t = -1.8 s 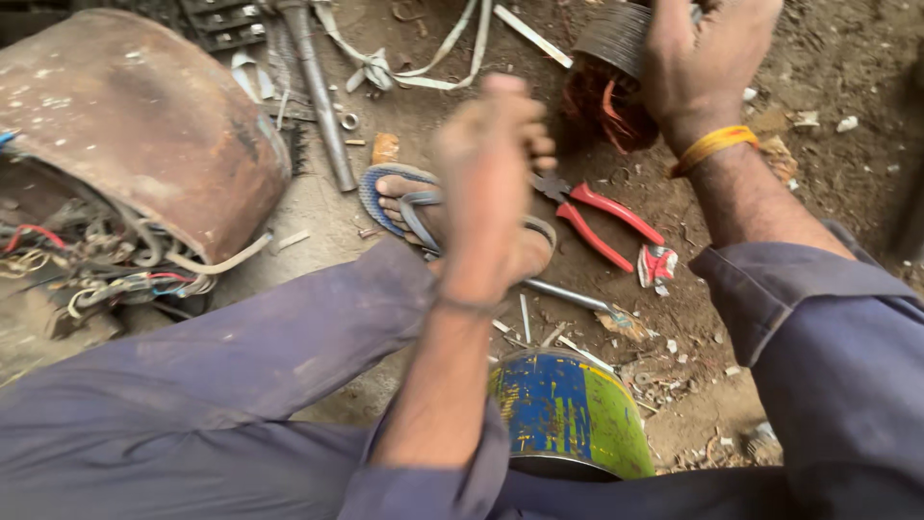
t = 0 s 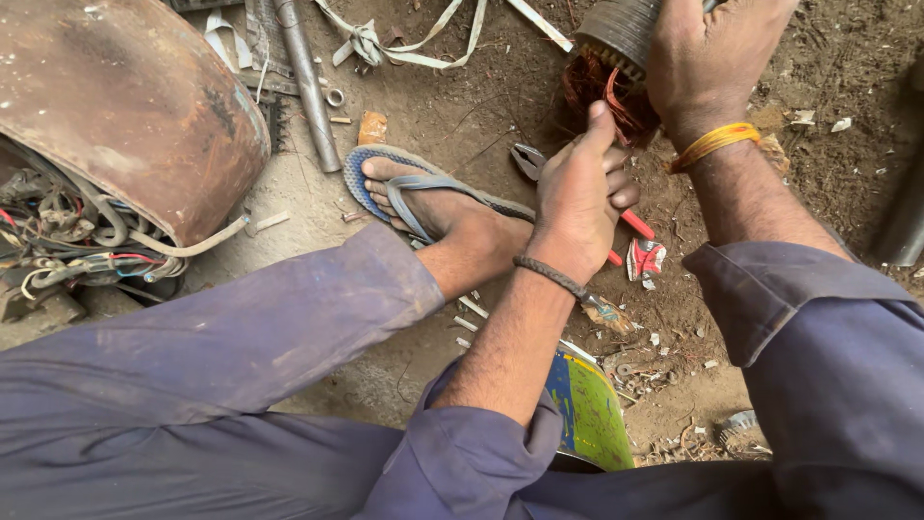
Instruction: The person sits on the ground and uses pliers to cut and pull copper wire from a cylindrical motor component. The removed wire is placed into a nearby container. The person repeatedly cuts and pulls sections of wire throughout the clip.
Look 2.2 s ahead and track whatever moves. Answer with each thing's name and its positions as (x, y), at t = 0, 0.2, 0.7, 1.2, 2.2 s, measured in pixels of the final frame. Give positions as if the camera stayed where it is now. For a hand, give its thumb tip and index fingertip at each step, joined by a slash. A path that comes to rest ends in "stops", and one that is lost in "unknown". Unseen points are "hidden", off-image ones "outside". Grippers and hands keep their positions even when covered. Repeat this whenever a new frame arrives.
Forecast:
loose copper wire strands: (612, 104) (557, 158) (577, 78) (549, 97) hidden
left hand: (588, 116)/(595, 153) (527, 152)/(522, 219) (615, 99)/(602, 125) (596, 110)/(598, 118) outside

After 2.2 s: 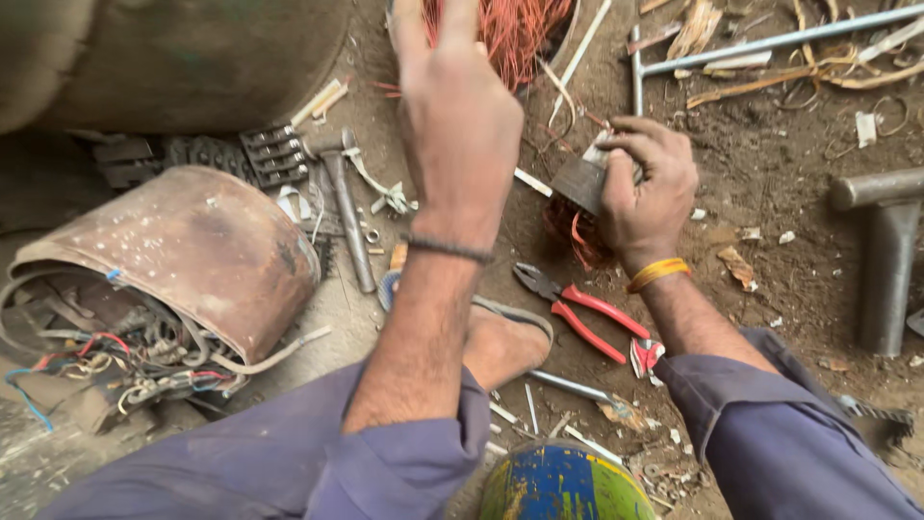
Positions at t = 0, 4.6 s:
left hand: (475, 66)/(470, 11) (495, 126)/(481, 113)

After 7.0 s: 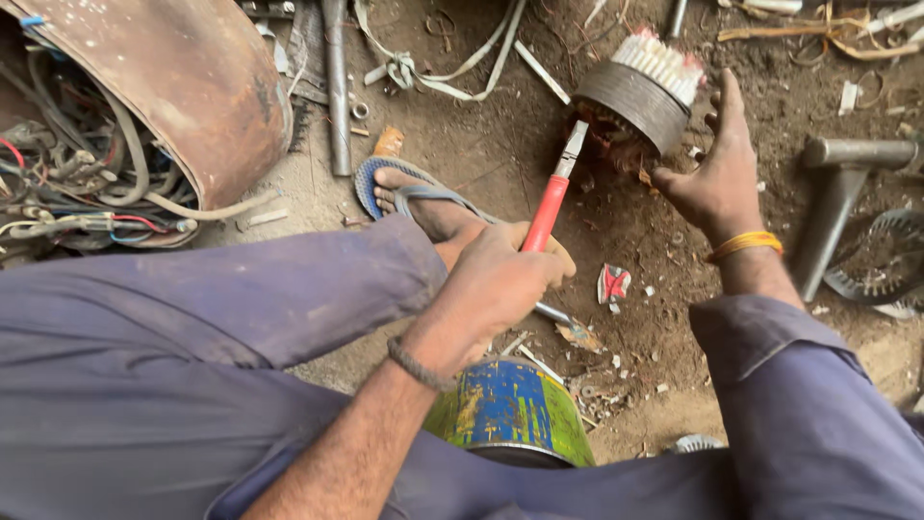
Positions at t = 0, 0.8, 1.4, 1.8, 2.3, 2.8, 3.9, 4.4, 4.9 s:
cylindrical motor stator with copper windings: (634, 108) (667, 117) (688, 127) (674, 124) (651, 113) stops
red-handled pliers: (550, 205) (555, 204) (664, 228) (671, 221) (656, 205) (650, 211) (654, 201) stops
left hand: (564, 268)/(561, 274) (554, 261)/(546, 275) (670, 302)/(683, 298) (677, 302)/(689, 293) (662, 262)/(670, 255) (665, 277)/(685, 256) (664, 273)/(696, 234) (667, 270)/(700, 233) (671, 255)/(689, 237)
right hand: (645, 165)/(736, 54) (701, 94)/(717, 78) (759, 90)/(727, 68) (742, 81)/(725, 89) (717, 68)/(702, 88) (727, 68)/(722, 92) (710, 73)/(699, 81) (704, 67)/(695, 84) (705, 62)/(700, 83)

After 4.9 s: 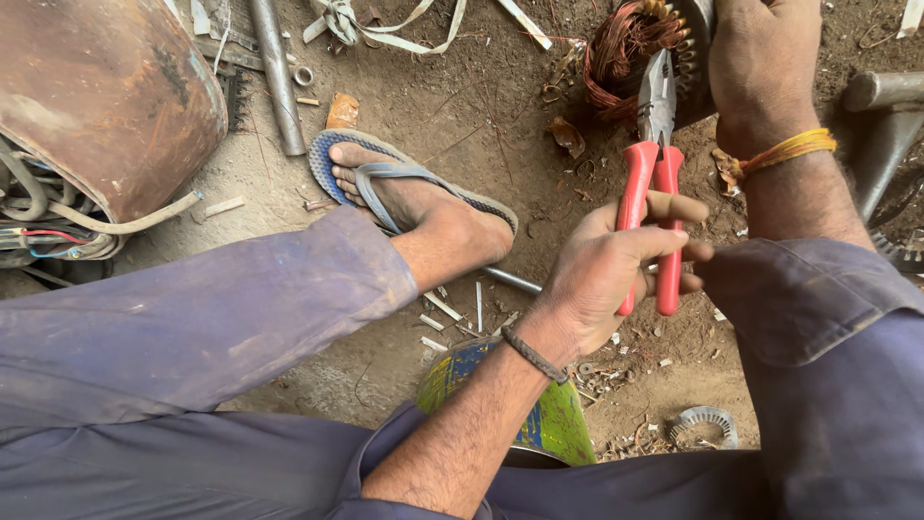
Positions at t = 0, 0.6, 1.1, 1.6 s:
red-handled pliers: (653, 168) (651, 170) (645, 162) (617, 203)
left hand: (675, 234)/(698, 210) (659, 254)/(697, 206) (658, 184)/(678, 193) (642, 226)/(645, 256)

